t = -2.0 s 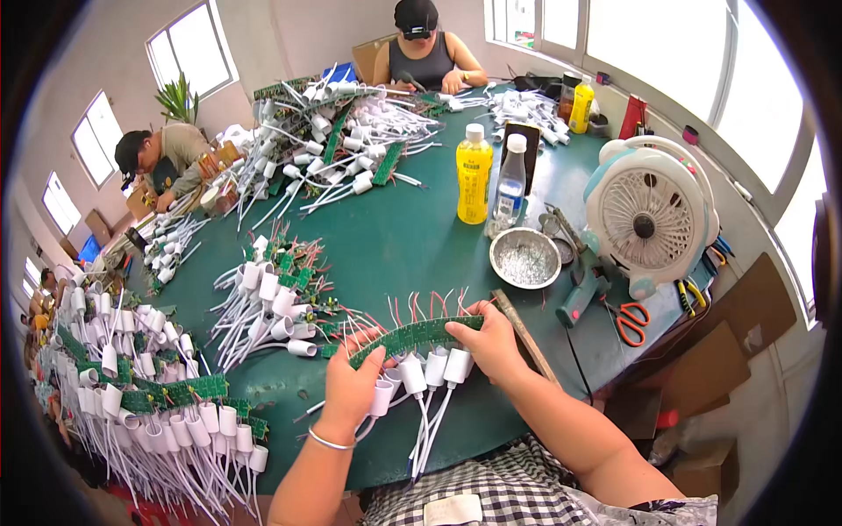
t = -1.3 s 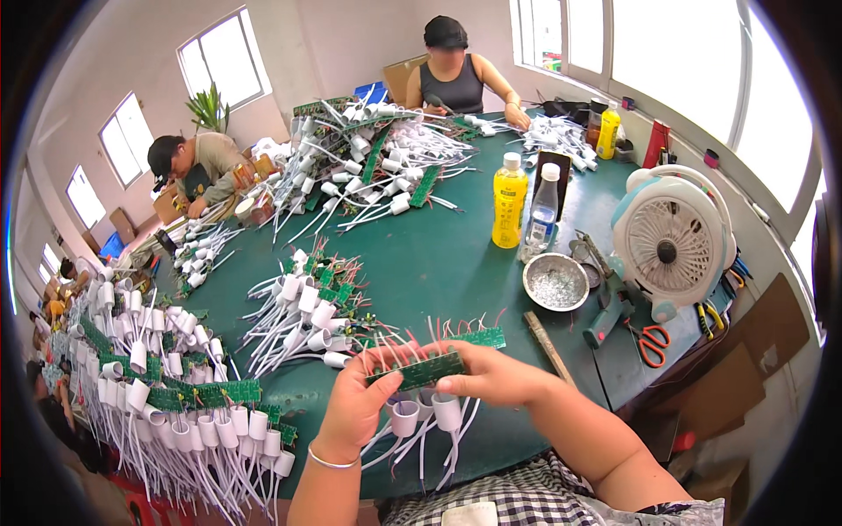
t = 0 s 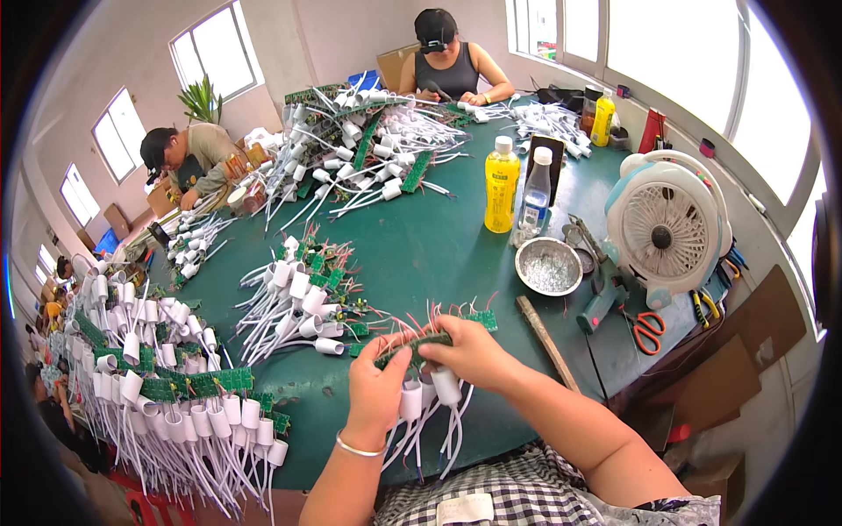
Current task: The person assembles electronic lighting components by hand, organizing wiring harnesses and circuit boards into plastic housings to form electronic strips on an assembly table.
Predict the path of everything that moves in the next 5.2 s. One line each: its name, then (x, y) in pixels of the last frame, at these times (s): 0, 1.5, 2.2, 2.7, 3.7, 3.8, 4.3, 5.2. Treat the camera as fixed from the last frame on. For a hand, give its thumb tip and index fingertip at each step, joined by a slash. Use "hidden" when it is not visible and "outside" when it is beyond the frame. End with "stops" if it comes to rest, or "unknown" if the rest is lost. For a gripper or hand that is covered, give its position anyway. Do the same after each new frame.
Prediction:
green circuit strip with white sockets: (413, 352) (363, 290) (322, 275) hidden hidden hidden hidden hidden
short circuit strip piece with white sockets: (479, 322) (479, 322) (479, 322) (446, 328) (436, 335) (433, 344) (431, 338) (439, 355)
left hand: (408, 352)/(406, 337) (347, 262)/(339, 254) (309, 238)/(300, 217) (424, 318)/(412, 318) (431, 325)/(440, 320) (431, 333)/(437, 324) (421, 326)/(424, 320) (428, 335)/(431, 316)
right hand: (421, 352)/(419, 346) (350, 274)/(355, 275) (467, 292)/(468, 285) (469, 321)/(471, 317) (436, 336)/(435, 326) (435, 344)/(427, 325) (425, 341)/(426, 329) (428, 355)/(426, 347)

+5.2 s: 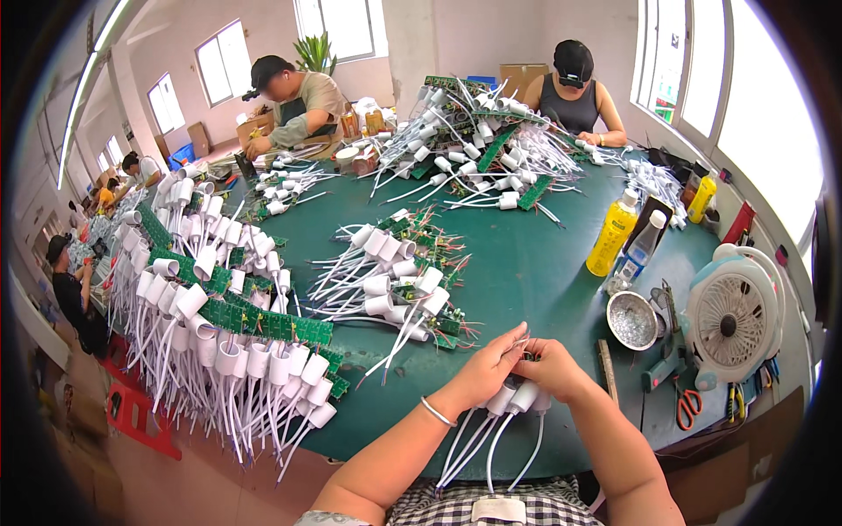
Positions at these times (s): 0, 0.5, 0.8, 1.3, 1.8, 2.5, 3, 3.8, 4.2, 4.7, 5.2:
short circuit strip piece with white sockets: (520, 368) (520, 363) (487, 323) (424, 239) hidden hidden hidden hidden hidden hidden hidden
long green circuit strip with white sockets: (184, 270) (184, 270) (184, 270) (184, 270) (184, 271) (127, 276) (451, 493) (507, 469) (502, 469) (492, 456) (501, 455)
left hand: (518, 346)/(523, 330) (515, 341)/(512, 329) (493, 281)/(489, 248) (421, 243)/(409, 207) (196, 201)/(185, 203) (132, 253)/(120, 233) (397, 459)/(415, 462) (467, 438)/(404, 303) (475, 419)/(481, 350) (477, 418)/(477, 369) (485, 420)/(495, 358)
right hand: (509, 365)/(507, 358) (510, 356)/(508, 350) (474, 293)/(473, 289) (437, 257)/(460, 240) (456, 297)/(460, 281) (454, 327)/(454, 320) (491, 499)/(436, 403) (480, 413)/(451, 393) (488, 401)/(485, 386) (553, 372)/(560, 370) (494, 388)/(481, 372)

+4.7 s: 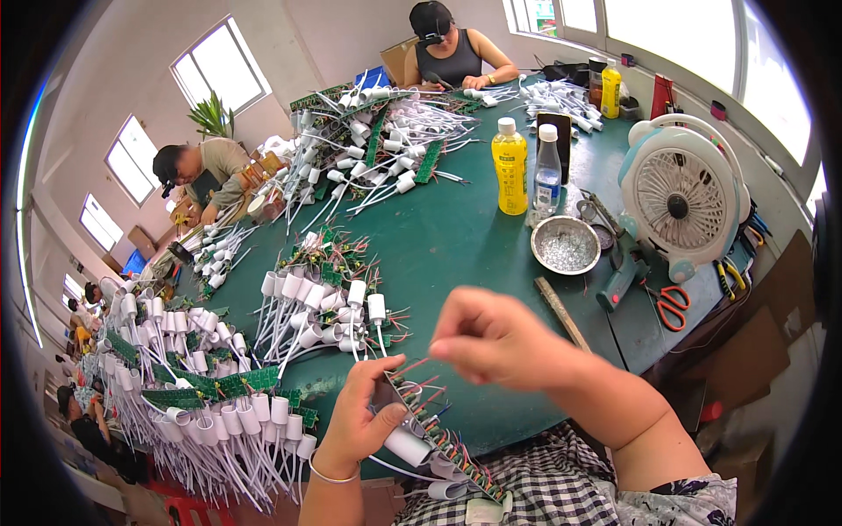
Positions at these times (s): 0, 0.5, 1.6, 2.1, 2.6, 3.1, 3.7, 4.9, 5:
long green circuit strip with white sockets: (441, 441) (443, 439) (456, 437) (459, 431) (458, 430) (450, 428) (448, 434) (439, 437) (439, 439)
left hand: (407, 410)/(398, 362) (412, 410)/(402, 348) (433, 402)/(387, 321) (431, 389)/(391, 316) (434, 383)/(416, 329) (421, 388)/(419, 356) (419, 391)/(414, 358) (402, 387)/(404, 364) (404, 387)/(406, 364)
right hand: (434, 350)/(448, 344) (414, 377)/(397, 365) (432, 363)/(426, 352) (438, 356)/(428, 348) (429, 367)/(445, 352) (487, 270)/(474, 286) (510, 294)/(512, 329) (436, 401)/(425, 387) (438, 402)/(424, 390)

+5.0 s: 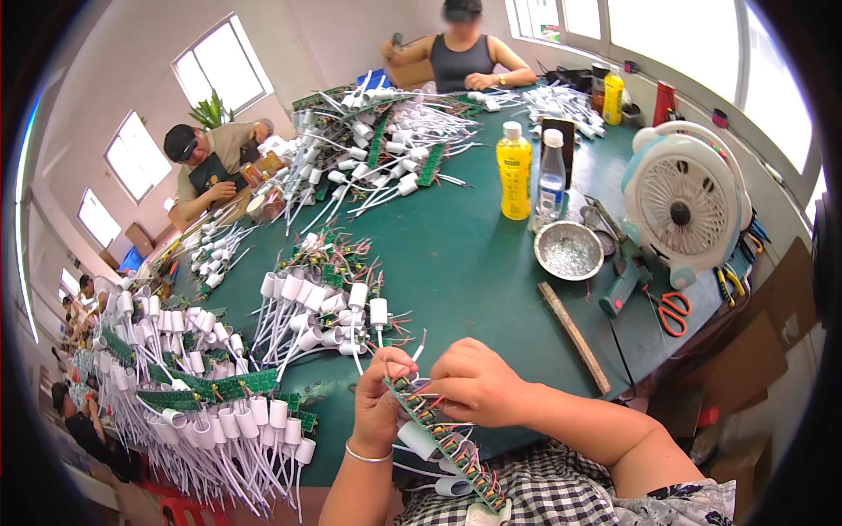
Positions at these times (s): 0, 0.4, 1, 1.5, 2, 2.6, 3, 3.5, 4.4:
long green circuit strip with white sockets: (441, 444) (454, 435) (462, 426) (473, 428) (441, 448) (452, 436) (459, 432) (448, 441) (461, 440)
left hand: (406, 392)/(408, 369) (424, 390)/(427, 365) (435, 374)/(437, 352) (443, 380)/(445, 358) (400, 399)/(395, 388) (412, 389)/(409, 373) (416, 379)/(415, 361) (406, 390)/(400, 379) (422, 394)/(422, 370)
right hand: (440, 407)/(427, 395) (452, 399)/(442, 388) (464, 401)/(466, 373) (470, 384)/(479, 378) (482, 450)/(444, 437) (481, 444)/(481, 437) (492, 454)/(476, 427) (522, 433)/(482, 429) (586, 446)/(578, 429)

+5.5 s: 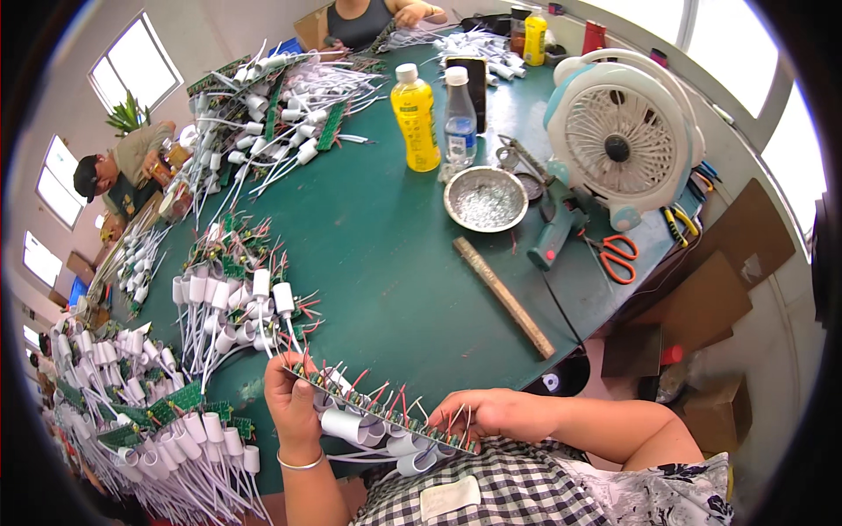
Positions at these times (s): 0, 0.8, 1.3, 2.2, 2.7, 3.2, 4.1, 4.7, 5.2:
long green circuit strip with white sockets: (379, 414) (389, 363) (375, 344) (255, 330) (267, 316) (266, 315) (316, 270) (143, 233) (229, 269)
left hand: (304, 383)/(302, 360) (324, 338)/(315, 328) (339, 320)/(327, 316) (217, 342)/(203, 330) (264, 320)/(257, 289) (267, 321)/(263, 289) (281, 269)/(286, 252) (115, 205)/(136, 177) (239, 266)/(198, 235)
right hand: (468, 410)/(430, 424) (471, 338)/(480, 305) (408, 342)/(418, 333) (289, 324)/(272, 284) (285, 299)/(292, 296) (275, 314)/(270, 302) (302, 272)/(300, 262) (118, 213)/(134, 196) (261, 272)/(269, 246)

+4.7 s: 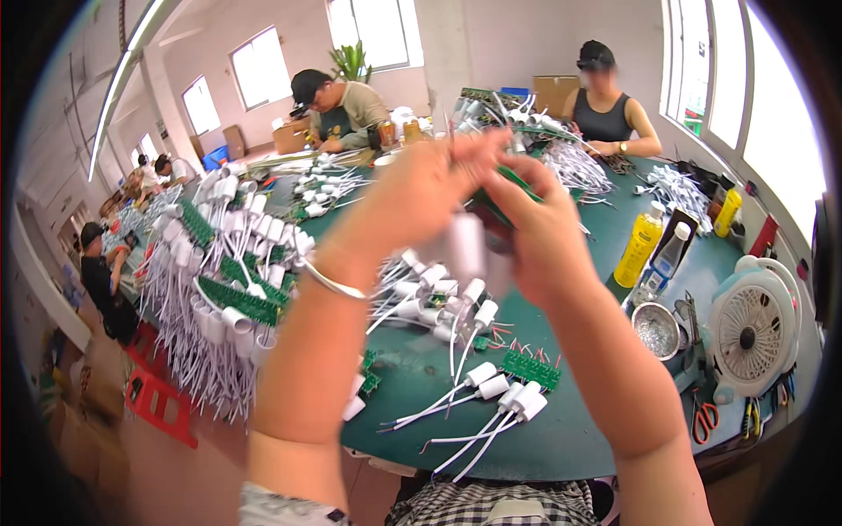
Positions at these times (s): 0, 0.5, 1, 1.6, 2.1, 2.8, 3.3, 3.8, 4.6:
long green circuit strip with white sockets: (489, 204) (444, 259) hidden hidden hidden hidden hidden hidden hidden
short circuit strip piece with white sockets: (526, 371) (526, 371) (520, 371) (564, 394) (548, 382) (545, 371) (546, 363) (551, 369) (565, 399)
left hand: (493, 168)/(501, 158) (455, 264)/(435, 216) (506, 340)/(490, 335) (560, 388)/(554, 372) (536, 372)/(536, 360) (539, 373)/(538, 357) (537, 362)/(540, 350) (537, 365)/(541, 350) (567, 381)/(576, 360)
right hand: (491, 175)/(487, 168) (483, 284)/(494, 268) (557, 382)/(576, 388) (560, 374)/(564, 363) (635, 339)/(627, 341) (556, 363)/(552, 357) (543, 362)/(544, 354) (535, 371)/(534, 363) (558, 395)/(550, 385)

